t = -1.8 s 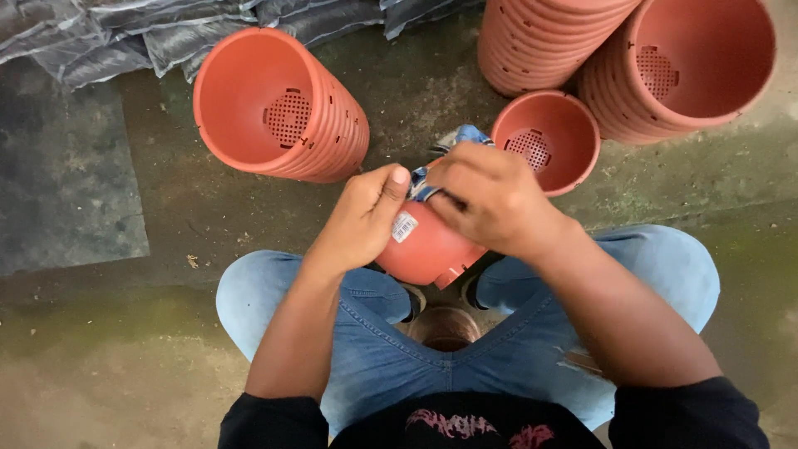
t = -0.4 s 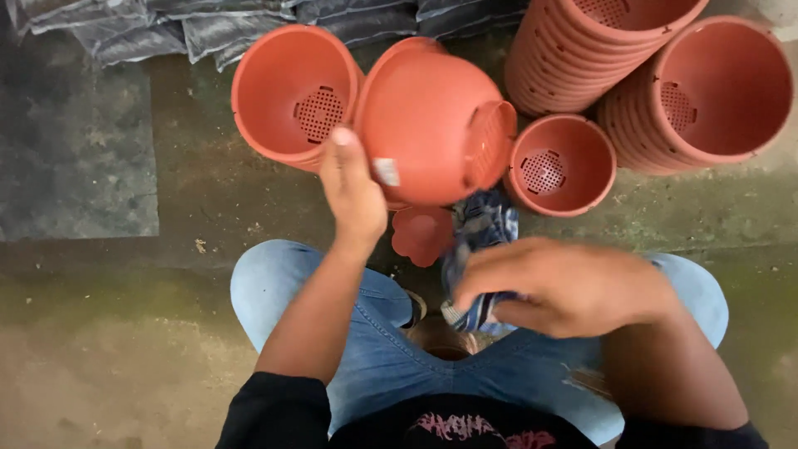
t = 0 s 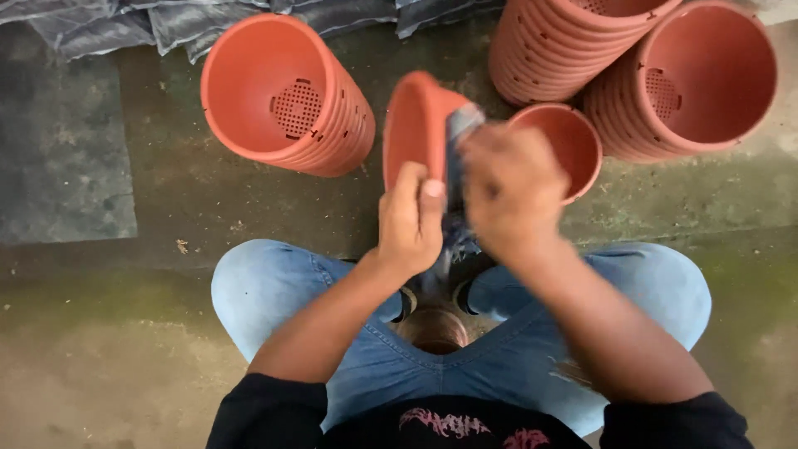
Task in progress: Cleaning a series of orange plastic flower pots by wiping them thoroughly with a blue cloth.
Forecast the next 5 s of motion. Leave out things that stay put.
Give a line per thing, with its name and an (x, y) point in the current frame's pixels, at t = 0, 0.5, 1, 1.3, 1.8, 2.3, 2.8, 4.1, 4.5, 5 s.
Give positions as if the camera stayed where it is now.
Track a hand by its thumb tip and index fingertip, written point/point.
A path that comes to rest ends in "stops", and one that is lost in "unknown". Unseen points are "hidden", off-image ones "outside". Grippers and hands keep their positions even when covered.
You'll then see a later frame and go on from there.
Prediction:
orange plastic flower pot: hidden (351, 108) (271, 165) hidden (399, 148) (415, 143) (400, 114) stops
orange flower-shaped saucer: (403, 232) (403, 232) (403, 232) (395, 258) (408, 289) (450, 317) (469, 243) (419, 132) (421, 142) (433, 147)
blue plaid cloth: (458, 187) (465, 224) (463, 219) (463, 219) (463, 219) (463, 219) (463, 219) (466, 144) (474, 183) (443, 188)
left hand: (433, 185)/(436, 191) (229, 138)/(286, 106) (315, 170)/(324, 170) (410, 185)/(396, 174) (438, 180)/(448, 170) (433, 189)/(441, 176) (434, 149)/(429, 163) (399, 180)/(410, 141) (394, 168)/(418, 101) (388, 173)/(406, 97)
right hand: (472, 159)/(462, 152) (494, 186)/(502, 197) (437, 213)/(443, 218) (429, 216)/(433, 222) (428, 256)/(428, 245) (508, 241)/(506, 241) (533, 193)/(524, 201) (422, 198)/(398, 190) (466, 156)/(447, 141) (446, 177)/(420, 168)

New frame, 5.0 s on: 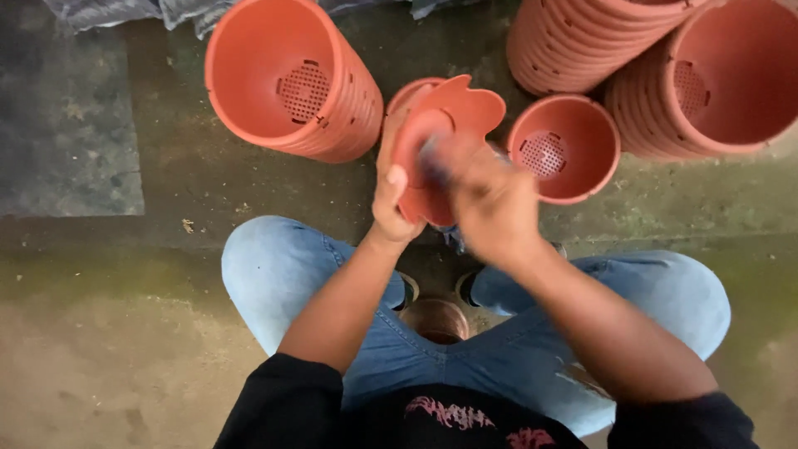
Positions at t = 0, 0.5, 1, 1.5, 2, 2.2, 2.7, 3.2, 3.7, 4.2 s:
orange flower-shaped saucer: (440, 147) (410, 139) (399, 136) (404, 158) (398, 138) (425, 137) (460, 104) (424, 104) (393, 118) (404, 123)
blue plaid cloth: (451, 181) (449, 199) (439, 227) (469, 161) (445, 210) (487, 207) (494, 134) (461, 132) (451, 147) (475, 140)
left hand: (394, 165)/(416, 84) (367, 157)/(380, 80) (360, 141)/(374, 83) (406, 157)/(416, 89) (302, 138)/(364, 80) (339, 164)/(399, 96) (403, 149)/(459, 140) (373, 161)/(466, 139) (341, 134)/(430, 132) (334, 137)/(421, 121)
right hand: (455, 170)/(428, 161) (452, 177)/(425, 175) (468, 185)/(441, 179) (459, 157)/(437, 156) (466, 187)/(457, 176) (508, 183)/(493, 166) (428, 195)/(418, 161) (415, 211)/(403, 169) (409, 215)/(401, 174) (418, 196)/(416, 140)

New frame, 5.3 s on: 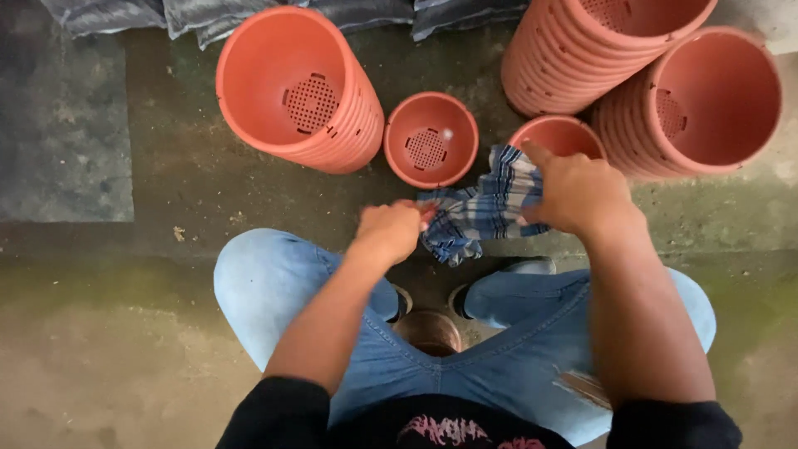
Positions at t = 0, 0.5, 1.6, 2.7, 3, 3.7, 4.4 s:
orange plastic flower pot: (430, 140) (430, 140) (424, 90) (484, 110) (482, 115) (482, 117) (496, 113)
orange flower-shaped saucer: (409, 212) (380, 218) (406, 205) stops
blue plaid cloth: (484, 206) (474, 221) (480, 168) (458, 212) (465, 228) (449, 204) (499, 162)
left hand: (425, 227)/(412, 230) (413, 226)/(409, 225) (413, 161)/(380, 109) (431, 177)/(389, 116) (436, 183)/(398, 122) (420, 161)/(384, 117) (443, 173)/(408, 122)
right hand: (521, 215)/(522, 149) (542, 191)/(546, 199) (479, 166)/(517, 70) (437, 195)/(417, 169) (468, 160)/(460, 160) (437, 192)/(424, 189) (490, 154)/(471, 130)

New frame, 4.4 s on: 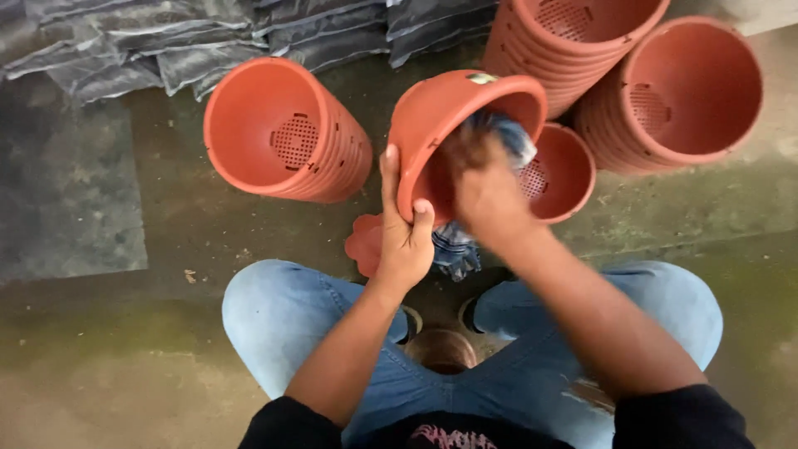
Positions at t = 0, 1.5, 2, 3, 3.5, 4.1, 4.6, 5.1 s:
orange plastic flower pot: (459, 140) (436, 145) (432, 130) (418, 155) (433, 151) (462, 164) stops
blue plaid cloth: (480, 181) (448, 206) (448, 217) (462, 196) (463, 200) (443, 251) (437, 240) (434, 244)
left hand: (422, 198)/(383, 153) (397, 193)/(366, 143) (400, 186)/(345, 138) (364, 166)/(349, 132) (393, 184)/(371, 132) (436, 242)/(393, 148) (379, 216)/(373, 152) (367, 193)/(411, 169)
right hand: (470, 174)/(450, 152) (438, 196)/(416, 173) (436, 198)/(445, 192) (444, 222)/(452, 223) (464, 213)/(448, 202) (456, 197)/(446, 186) (443, 214)/(434, 220) (441, 231)/(423, 231)

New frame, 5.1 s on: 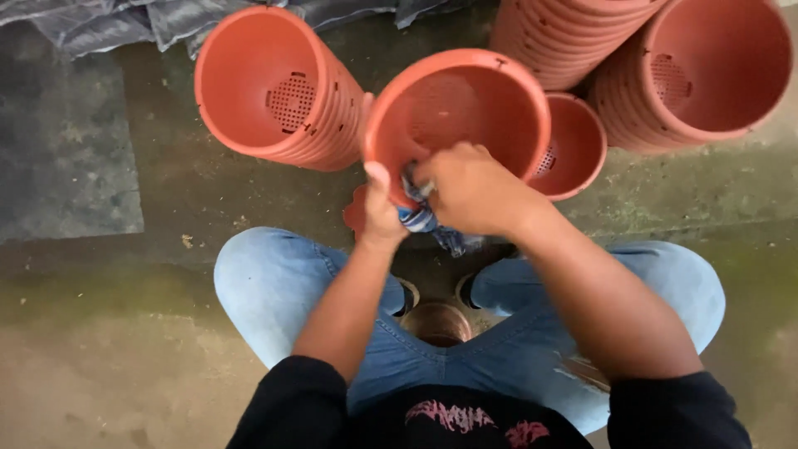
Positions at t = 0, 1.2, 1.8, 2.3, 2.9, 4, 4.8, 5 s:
orange plastic flower pot: (456, 127) (427, 131) (430, 140) (409, 94) (483, 67) (423, 153) (430, 142) (437, 154)
blue plaid cloth: (430, 210) (467, 186) (457, 89) (467, 218) (478, 191) (446, 170) (494, 130) (477, 117)
left hand: (361, 153)/(408, 129) (423, 150)/(373, 94) (438, 163)/(379, 101) (387, 133)/(335, 88) (406, 145)/(413, 145) (364, 146)/(379, 184) (357, 159)/(383, 187) (388, 181)/(395, 195)
right hand: (438, 196)/(420, 196) (490, 94)/(485, 86) (447, 111)/(457, 117) (510, 182)/(484, 199) (555, 99)/(528, 79) (429, 208)/(405, 179) (510, 121)/(504, 77) (485, 136)/(472, 81)

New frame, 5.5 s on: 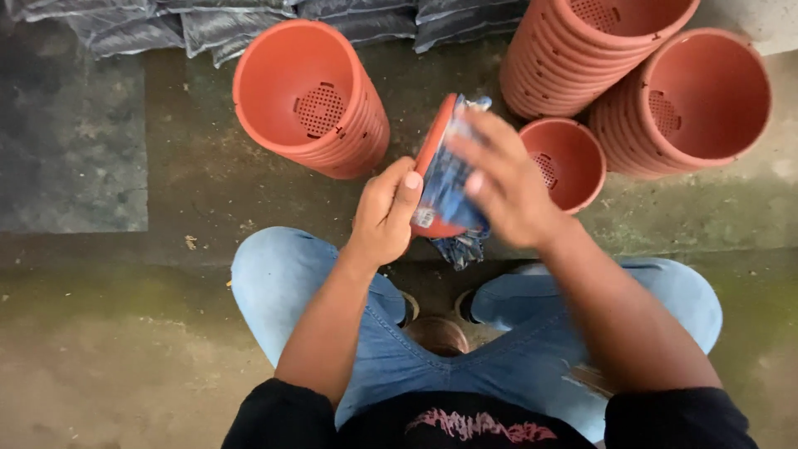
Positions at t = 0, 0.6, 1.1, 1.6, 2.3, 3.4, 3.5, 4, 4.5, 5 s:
orange plastic flower pot: (439, 168) (417, 144) (449, 158) (442, 158) (401, 122) (413, 114) (421, 117) (464, 169) (360, 111) (354, 111)
orange flower-shaped saucer: (390, 226) (390, 226) (390, 226) (390, 226) (390, 226) (390, 226) (390, 226) (390, 226) (390, 226) (363, 229)
blue plaid cloth: (451, 181) hidden (552, 142) (550, 111) (470, 121) (420, 94) (453, 106) (525, 62) (476, 202) (446, 195)
left hand: (412, 172)/(413, 204) (395, 155)/(402, 193) (366, 129)/(405, 125) (359, 137)/(389, 120) (328, 127)/(346, 112) (313, 139)/(344, 117) (324, 140)/(355, 118) (410, 155)/(427, 174) (287, 123)/(290, 104) (318, 155)/(309, 145)
right hand: (472, 182)/(445, 138) (431, 224)/(409, 189) (535, 127)/(518, 126) (574, 117)/(572, 94) (425, 251)/(414, 202) (476, 224)/(462, 167) (498, 198)/(477, 145) (494, 165)/(486, 189) (437, 208)/(440, 203) (414, 214)/(416, 212)

